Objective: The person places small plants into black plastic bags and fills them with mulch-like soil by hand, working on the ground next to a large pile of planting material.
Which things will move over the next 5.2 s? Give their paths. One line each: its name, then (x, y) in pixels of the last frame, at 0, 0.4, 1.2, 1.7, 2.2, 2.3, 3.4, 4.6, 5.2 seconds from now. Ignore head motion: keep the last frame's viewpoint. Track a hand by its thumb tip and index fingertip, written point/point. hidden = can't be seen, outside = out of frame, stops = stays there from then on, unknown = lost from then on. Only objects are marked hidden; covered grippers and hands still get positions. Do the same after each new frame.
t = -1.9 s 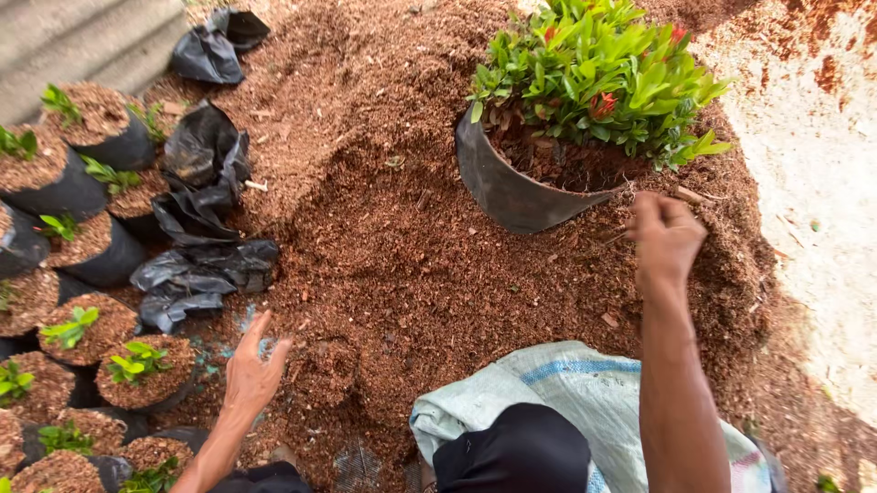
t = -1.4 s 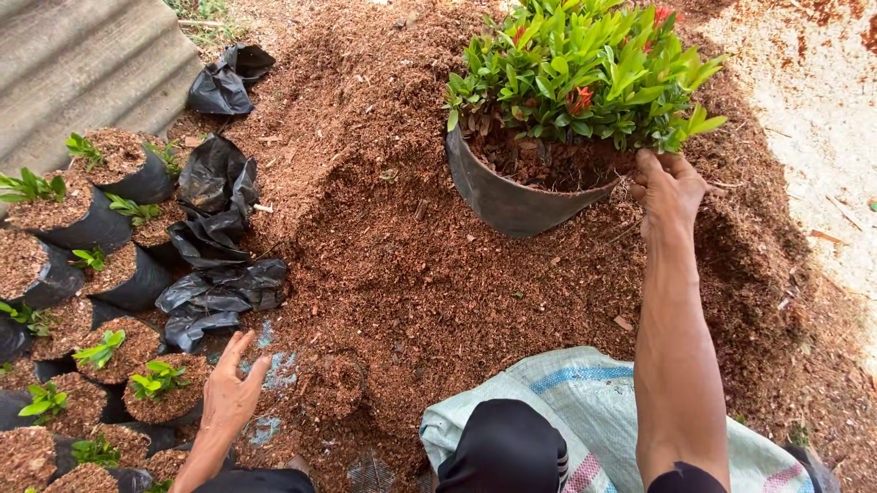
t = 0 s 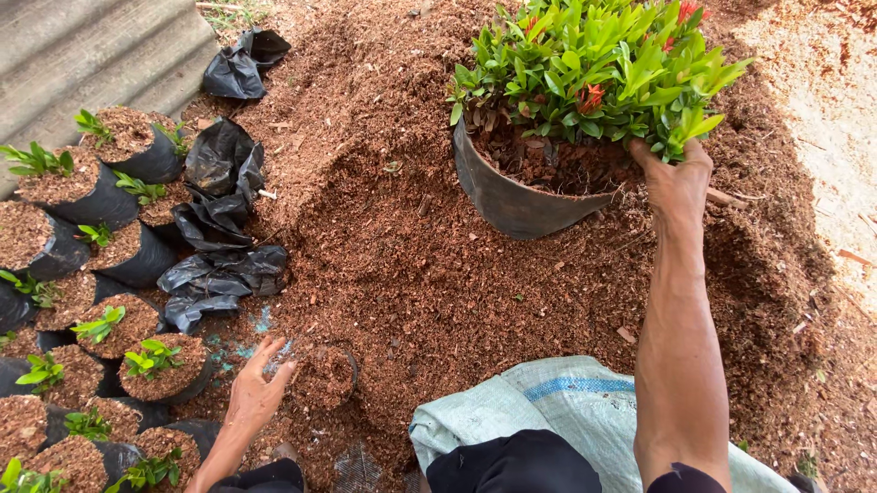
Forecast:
bunch of leafy seedlings with roots: (681, 130) (665, 130) (668, 156) (681, 129) (667, 123) (659, 119) (666, 175) (780, 164) (450, 246)
left hand: (290, 364)/(279, 338) (292, 366)/(282, 339) (530, 243)/(559, 184) (536, 216)/(560, 153) (549, 219)/(549, 134) (549, 221)/(549, 133) (546, 217)/(545, 143) (538, 224)/(538, 143) (365, 279)/(357, 254)
right hand: (632, 144)/(651, 125) (632, 147)/(643, 140) (629, 161)/(646, 149) (617, 147)/(668, 96) (608, 137)/(631, 110) (610, 140)/(628, 110) (646, 169)/(643, 159) (820, 179)/(808, 168) (435, 260)/(430, 242)

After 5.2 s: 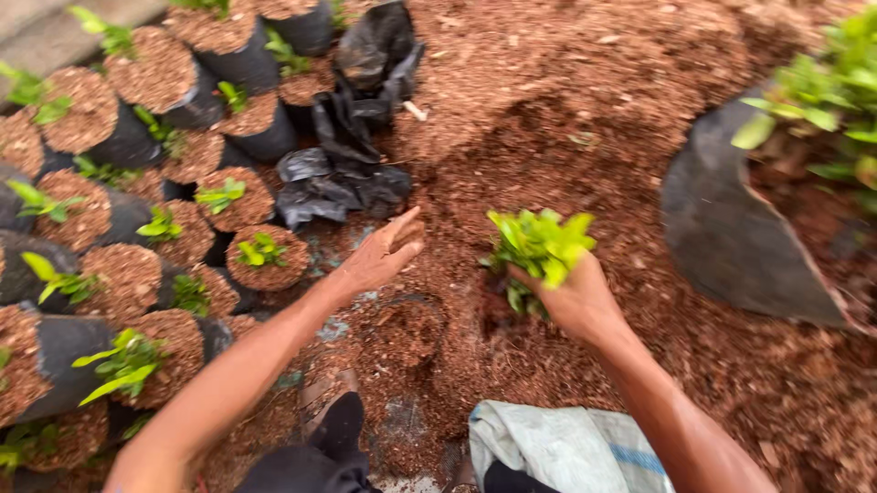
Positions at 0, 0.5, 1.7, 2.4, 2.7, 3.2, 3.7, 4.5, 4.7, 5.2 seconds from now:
bunch of leafy seedlings with roots: (537, 260) (415, 218) (404, 219) (415, 228) (414, 230) (418, 233) (415, 236) (424, 234) (416, 236) (404, 226)
left hand: (420, 247)/(419, 209) (400, 253)/(389, 239) (412, 248)/(380, 232) (421, 243)/(402, 237) (420, 243)/(405, 236) (426, 247)/(419, 240) (408, 261)/(405, 249) (402, 255)/(398, 245) (394, 256)/(388, 243) (358, 257)/(363, 252)
right hand: (513, 270)/(514, 244) (400, 234)/(439, 196) (417, 256)/(422, 248) (431, 274)/(443, 269) (433, 277)/(444, 272) (437, 278)/(446, 269) (426, 270)/(440, 265) (449, 259)/(457, 262) (402, 265)/(453, 253) (402, 247)/(432, 249)

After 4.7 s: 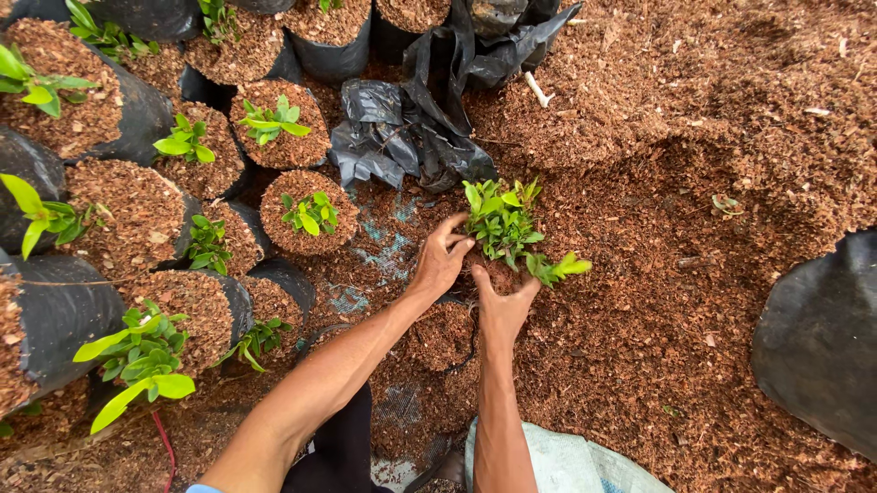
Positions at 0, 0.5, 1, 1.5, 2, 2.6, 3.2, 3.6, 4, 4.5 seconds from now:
bunch of leafy seedlings with roots: (507, 238) (498, 221) (498, 220) (497, 223) (497, 227) (507, 258) stops
small green seedling: hidden (426, 192) (464, 185) (417, 198) (403, 203) (416, 318) (419, 323) (446, 348) (444, 367) (442, 372)
left hand: (468, 243)/(465, 224) (431, 229)/(435, 223) (461, 214)/(461, 215) (430, 220)/(430, 226) (419, 233)/(423, 237) (429, 337)/(429, 325) (430, 340)/(432, 331) (435, 345)/(446, 339) (437, 354)/(449, 351) (428, 355)/(442, 353)
right hand: (481, 266)/(533, 270) (486, 243)/(511, 253) (480, 243)/(507, 251) (472, 240)/(510, 249) (495, 273)/(512, 276) (416, 379)/(442, 344) (435, 375)/(456, 353) (542, 337)/(590, 322) (489, 361)/(490, 345) (471, 352)/(459, 337)

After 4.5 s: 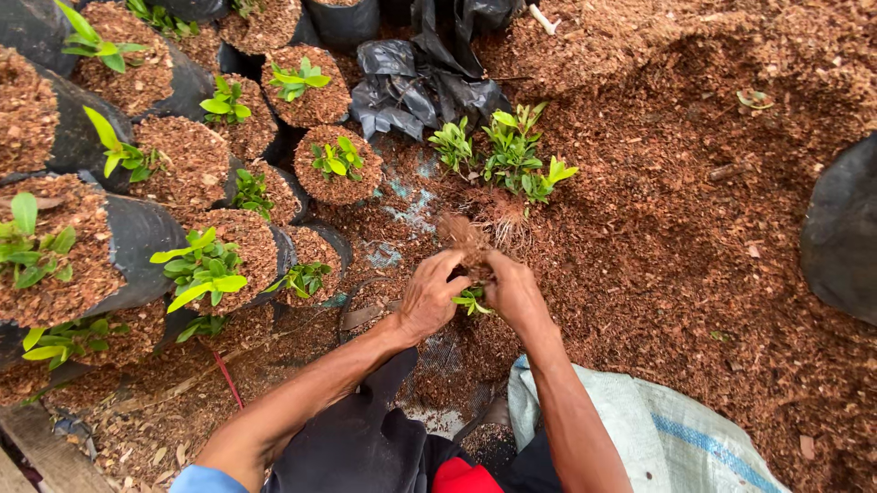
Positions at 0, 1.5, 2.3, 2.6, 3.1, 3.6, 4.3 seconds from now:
small soil-filled black plastic bag: (466, 285) (454, 288) (460, 287) (457, 280) (457, 285) (451, 282) (447, 277)
small green seedling: (471, 300) (445, 317) (465, 313) (459, 301) (454, 296) (443, 308) (444, 295)
left hand: (457, 285)/(470, 282) (455, 264)/(468, 256) (440, 269)/(468, 247) (434, 277)/(458, 247) (432, 277)/(458, 251) (434, 271)/(458, 255) (424, 269)/(425, 245)
right hand: (498, 279)/(485, 269) (474, 287)/(489, 280) (467, 283)/(476, 265) (474, 282)/(474, 267) (470, 276)/(474, 259) (454, 281)/(468, 256) (459, 327)/(508, 296)

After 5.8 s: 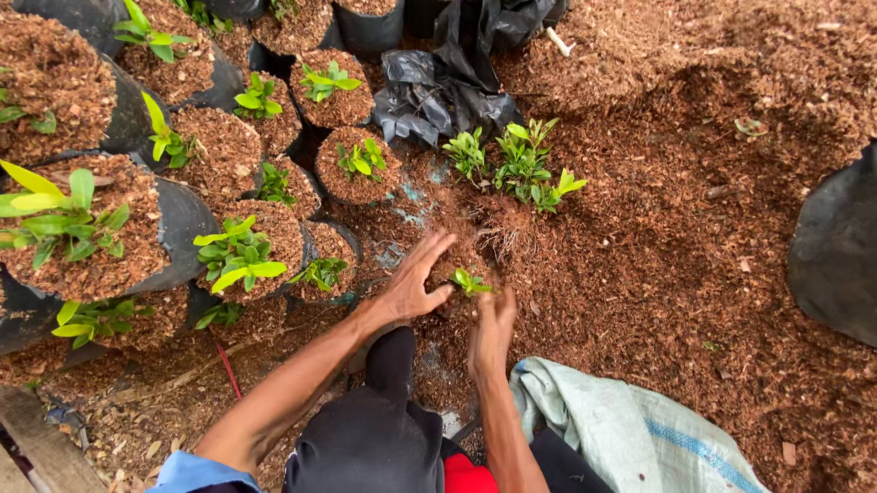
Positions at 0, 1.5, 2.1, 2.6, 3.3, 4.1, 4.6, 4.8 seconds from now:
small soil-filled black plastic bag: (459, 281) (460, 296) (393, 230) (389, 226) (386, 215) (386, 224) stops
small green seedling: (470, 283) (468, 318) (394, 242) (388, 236) stops
left hand: (448, 295)/(448, 239) (453, 286)/(442, 262) (367, 242)/(360, 188) (357, 237)/(357, 177) (352, 225)/(337, 175) (348, 230)/(337, 177) (358, 209)/(352, 155) (419, 242)/(424, 211)
right hand: (488, 294)/(508, 287) (481, 299)/(493, 285) (409, 225)/(431, 210) (429, 197)/(425, 209) (442, 227)/(430, 211) (414, 172)/(393, 156) (433, 268)/(433, 242) (515, 309)/(511, 297)

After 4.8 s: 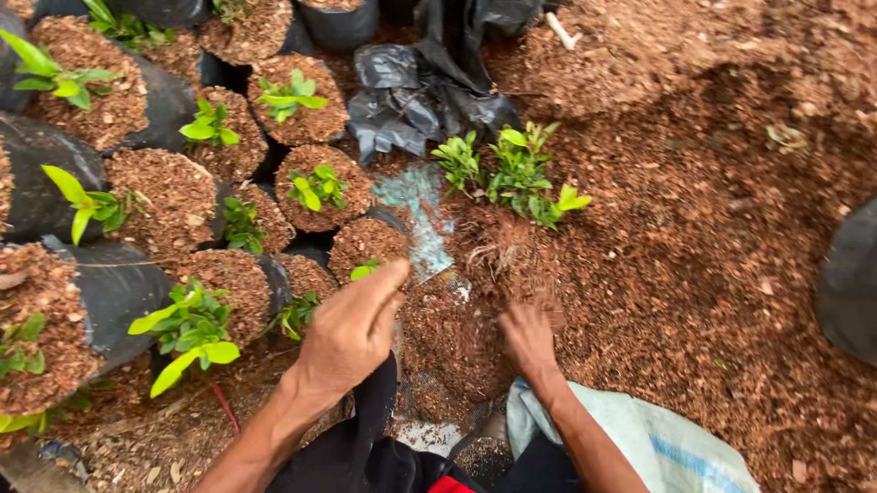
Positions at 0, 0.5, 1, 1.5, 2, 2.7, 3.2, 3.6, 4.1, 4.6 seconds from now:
crumpled black plastic bag: (449, 48) (449, 48) (449, 48) (432, 28) (446, 207) (428, 298) (437, 285) (447, 291) stops
left hand: (395, 300)/(398, 266) (449, 331)/(456, 307) (439, 112)/(408, 91) (403, 53)/(395, 45) (424, 242)/(420, 219) (411, 315)/(404, 309) (420, 304)/(423, 295) (431, 308)/(430, 277) (410, 317)/(415, 282) (420, 311)/(392, 269)
right hand: (508, 324)/(504, 311) (496, 327)/(502, 298) (446, 353)/(442, 343) (497, 329)/(504, 310) (587, 232)/(669, 182) (618, 346)/(621, 327) (514, 336)/(561, 301) (502, 361)/(503, 322) (439, 316)/(449, 301) (529, 272)/(538, 251)

